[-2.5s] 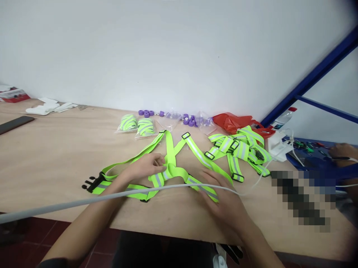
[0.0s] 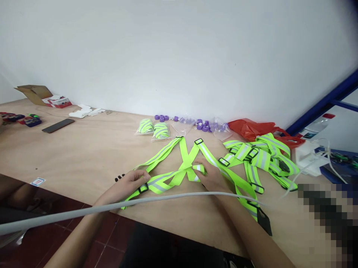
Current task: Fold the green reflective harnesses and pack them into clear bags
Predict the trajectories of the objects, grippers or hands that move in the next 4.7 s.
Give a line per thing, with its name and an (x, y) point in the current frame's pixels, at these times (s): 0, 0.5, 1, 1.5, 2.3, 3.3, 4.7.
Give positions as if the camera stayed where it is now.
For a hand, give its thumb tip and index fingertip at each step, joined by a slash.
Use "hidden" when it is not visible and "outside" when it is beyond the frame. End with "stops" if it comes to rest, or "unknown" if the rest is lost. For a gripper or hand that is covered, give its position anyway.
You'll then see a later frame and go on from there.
left hand: (152, 176)/(147, 184) (146, 202)/(146, 200) (142, 199)/(149, 202) (167, 206)/(166, 208) (180, 194)/(185, 175) (198, 205)/(205, 186) (222, 252)/(239, 234)
right hand: (195, 168)/(192, 163) (197, 194)/(194, 185) (214, 195)/(208, 190) (205, 191)/(206, 188) (214, 249)/(208, 222) (227, 224)/(219, 209) (196, 155)/(199, 146)

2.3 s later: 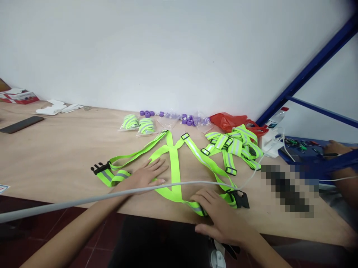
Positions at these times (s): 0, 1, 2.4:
left hand: (165, 183)/(170, 166) (182, 191)/(189, 174) (202, 226)/(216, 210)
right hand: (195, 225)/(190, 204) (206, 204)/(201, 193) (181, 148)/(184, 139)

